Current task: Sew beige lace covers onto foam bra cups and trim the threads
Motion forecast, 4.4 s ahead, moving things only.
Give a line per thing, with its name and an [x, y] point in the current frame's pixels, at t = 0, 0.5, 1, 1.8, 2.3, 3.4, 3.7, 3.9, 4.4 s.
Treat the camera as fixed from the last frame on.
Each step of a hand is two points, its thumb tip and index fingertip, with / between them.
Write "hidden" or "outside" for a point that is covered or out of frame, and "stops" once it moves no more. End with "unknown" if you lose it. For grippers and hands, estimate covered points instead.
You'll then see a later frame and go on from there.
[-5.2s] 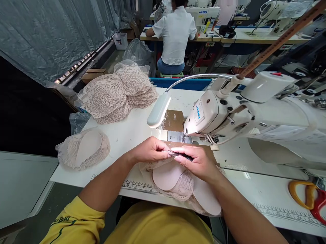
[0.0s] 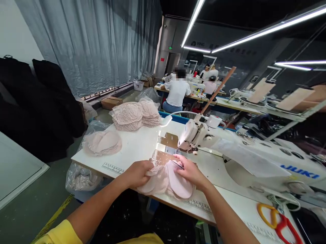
black thread snips: [178, 163] [163, 144] hidden hidden [162, 151] stops
pair of beige lace bra cups: [166, 180] [147, 156] [133, 93] [137, 110] stops
foam bra cup with lace cover: [103, 142] [103, 142] [103, 142] [103, 142] [108, 150] [170, 195] [166, 186] [168, 181] [166, 179]
left hand: [150, 174]/[150, 175] [125, 155]/[128, 154] [115, 98]/[120, 92] [128, 112]/[129, 106] [110, 149]/[106, 146] [163, 180]/[163, 171] [161, 170]/[162, 161] [164, 185]/[165, 167] [159, 194]/[166, 190]
right hand: [177, 168]/[173, 156] [158, 145]/[158, 149] unknown

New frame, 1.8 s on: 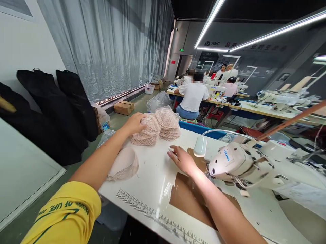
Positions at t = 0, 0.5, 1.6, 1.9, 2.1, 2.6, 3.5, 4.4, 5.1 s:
foam bra cup with lace cover: [124, 164] [124, 177] outside outside outside [207, 238] [188, 228] outside outside
foam bra cup with lace cover: hidden hidden [254, 238] [245, 240] outside [255, 243] outside outside outside
left hand: [147, 126]/[147, 118] [126, 173]/[122, 169] [200, 234]/[196, 213] [197, 217]/[195, 200] outside/[203, 215] outside [178, 213]/[177, 202] outside outside/[191, 218]
right hand: [171, 152]/[171, 147] [202, 210]/[192, 198] outside outside/[273, 242] outside outside outside outside outside

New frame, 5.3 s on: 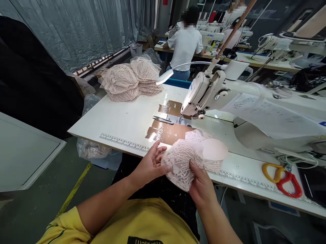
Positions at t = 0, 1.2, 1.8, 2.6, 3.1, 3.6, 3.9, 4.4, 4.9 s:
foam bra cup with lace cover: [179, 163] [178, 164] [177, 164] [181, 166] [179, 156] [170, 159] [176, 165] [173, 157] [184, 166]
left hand: [169, 166]/[159, 139] [165, 165]/[168, 146] [162, 159]/[162, 144] unknown
right hand: [191, 158]/[187, 149] [191, 161]/[187, 152] [187, 167]/[185, 157] [192, 165]/[190, 155] [182, 171]/[180, 167] [177, 178]/[176, 159] [183, 176]/[176, 166] [184, 171]/[178, 162] [198, 165]/[193, 156]

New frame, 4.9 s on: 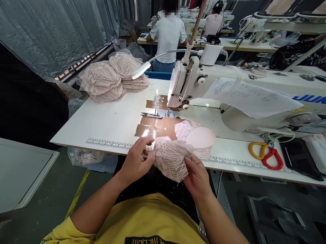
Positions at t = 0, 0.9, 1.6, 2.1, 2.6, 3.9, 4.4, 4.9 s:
foam bra cup with lace cover: [172, 159] [174, 158] [171, 158] [192, 149] [162, 143] [170, 141] [145, 141] [144, 138]
foam bra cup with lace cover: [197, 138] [197, 138] [197, 138] [197, 138] [197, 138] [227, 136] [177, 148] [178, 144]
left hand: [155, 152]/[156, 142] [155, 159]/[159, 136] [163, 160]/[162, 135] [154, 150]/[154, 132] [148, 148]/[148, 133] [166, 159]/[173, 156] [168, 172]/[176, 163] [151, 158]/[154, 146]
right hand: [185, 156]/[181, 148] [188, 149]/[189, 142] [183, 151]/[182, 141] [200, 149]/[203, 140] [170, 165]/[165, 152] [230, 139]/[235, 132] [184, 141]/[181, 133] [184, 160]/[176, 150]

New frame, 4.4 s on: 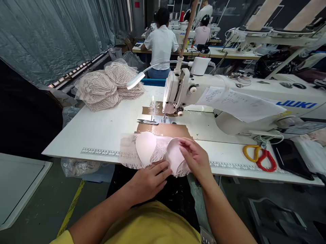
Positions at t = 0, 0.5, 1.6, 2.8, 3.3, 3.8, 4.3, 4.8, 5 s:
black thread snips: [148, 122] [148, 122] [148, 122] [149, 125] [168, 137] [171, 133] [179, 136] [168, 134] [168, 134]
foam bra cup with lace cover: [142, 149] [141, 146] [101, 130] [101, 133] stops
foam bra cup with lace cover: [174, 155] [174, 150] [172, 156] [138, 141] [150, 143] [157, 149] [158, 140] [156, 141] [155, 141]
left hand: [166, 180]/[174, 171] [148, 167]/[151, 154] [103, 140]/[103, 133] [142, 130]/[143, 131] [159, 145]/[163, 135] [163, 134]/[161, 131] [162, 126]/[160, 130] [161, 126]/[164, 131] [161, 126]/[164, 131]
right hand: [181, 148]/[177, 139] [182, 166]/[173, 157] [184, 150]/[176, 145] [155, 128]/[152, 129] [163, 130]/[160, 137] [163, 135]/[161, 134] [180, 137]/[177, 127] [168, 135]/[168, 127] [168, 135]/[168, 126]

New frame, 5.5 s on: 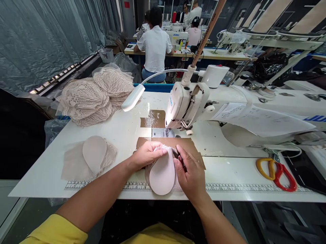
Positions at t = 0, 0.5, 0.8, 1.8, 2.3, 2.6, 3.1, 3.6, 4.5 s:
black thread snips: [178, 157] [172, 155] [171, 154] [174, 154] [174, 154] [178, 157] [172, 155] stops

